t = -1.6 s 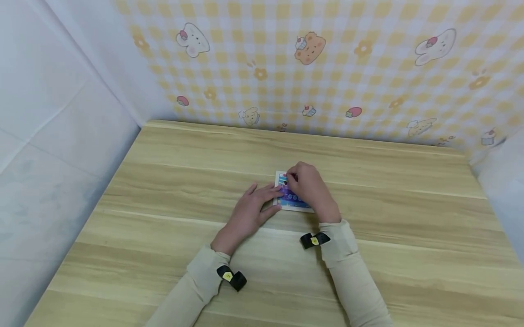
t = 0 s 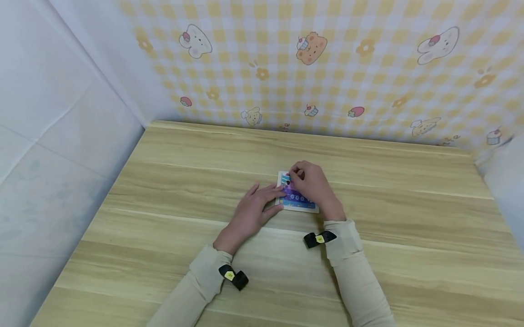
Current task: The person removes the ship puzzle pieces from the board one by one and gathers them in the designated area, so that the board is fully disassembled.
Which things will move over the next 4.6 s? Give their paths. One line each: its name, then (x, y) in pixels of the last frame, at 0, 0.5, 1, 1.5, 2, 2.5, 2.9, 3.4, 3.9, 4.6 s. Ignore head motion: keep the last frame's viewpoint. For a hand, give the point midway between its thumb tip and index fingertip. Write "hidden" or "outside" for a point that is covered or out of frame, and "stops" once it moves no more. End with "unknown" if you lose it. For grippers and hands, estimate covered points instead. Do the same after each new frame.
teal and white striped puzzle piece: (286, 180) (285, 179) (285, 179) (288, 174) (338, 186) stops
right hand: (287, 174) (285, 175) (285, 175) (289, 170) (338, 181) (340, 183) (340, 184) (342, 180) (331, 178) (290, 181)

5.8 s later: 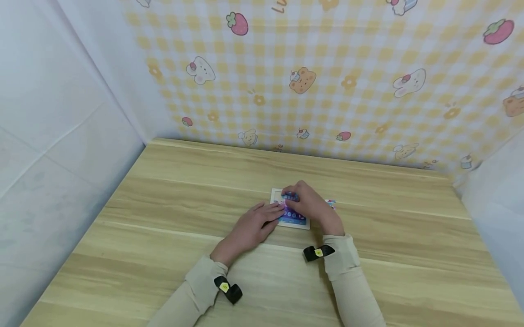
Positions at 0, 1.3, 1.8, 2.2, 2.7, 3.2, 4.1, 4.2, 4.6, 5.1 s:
blue puzzle piece with ship windows: (290, 196) (312, 190) (351, 208) stops
right hand: (281, 199) (313, 189) (354, 205) (355, 206) (354, 206) (360, 198) (293, 203) (293, 204) (294, 204) (294, 200)

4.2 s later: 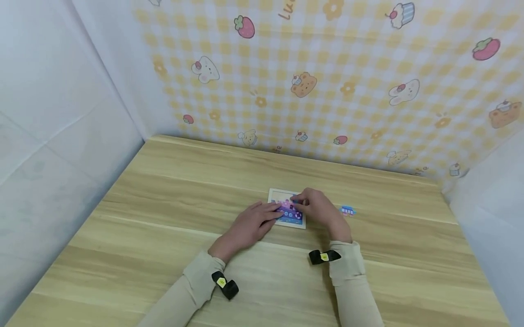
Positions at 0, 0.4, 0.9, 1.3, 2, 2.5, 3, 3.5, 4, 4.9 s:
sky blue puzzle piece with clouds: (297, 199) (298, 200) (298, 198) (298, 195) (365, 204) (370, 213) stops
right hand: (290, 203) (290, 204) (291, 199) (293, 196) (367, 198) (372, 208) (372, 210) (382, 201) (356, 189) (271, 204)

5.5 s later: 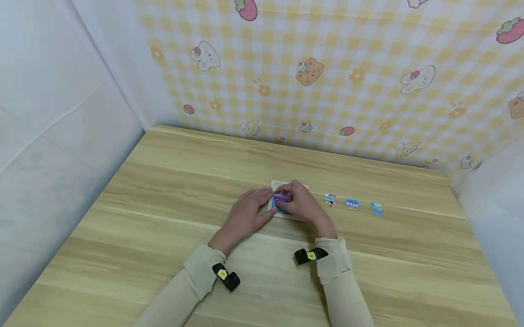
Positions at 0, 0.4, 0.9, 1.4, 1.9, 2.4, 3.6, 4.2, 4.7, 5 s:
purple ship bow puzzle piece: (279, 198) (280, 197) (281, 196) (281, 195) (287, 189) (331, 216) stops
right hand: (273, 200) (274, 199) (274, 196) (277, 195) (288, 189) (333, 215) stops

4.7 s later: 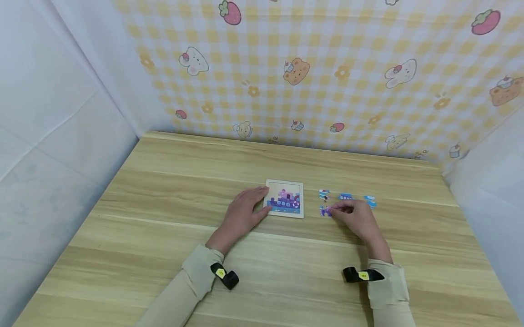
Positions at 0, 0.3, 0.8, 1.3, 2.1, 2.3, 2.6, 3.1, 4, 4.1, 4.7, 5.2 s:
pink ship cabin puzzle piece: (284, 195) (284, 195) (284, 195) (284, 195) (284, 194) (283, 192) (284, 190) (327, 198) (348, 213) stops
right hand: (329, 212) (331, 210) (300, 193) (280, 195) (280, 195) (279, 192) (283, 188) (327, 197) (349, 212) (349, 212) (349, 212) (360, 200)

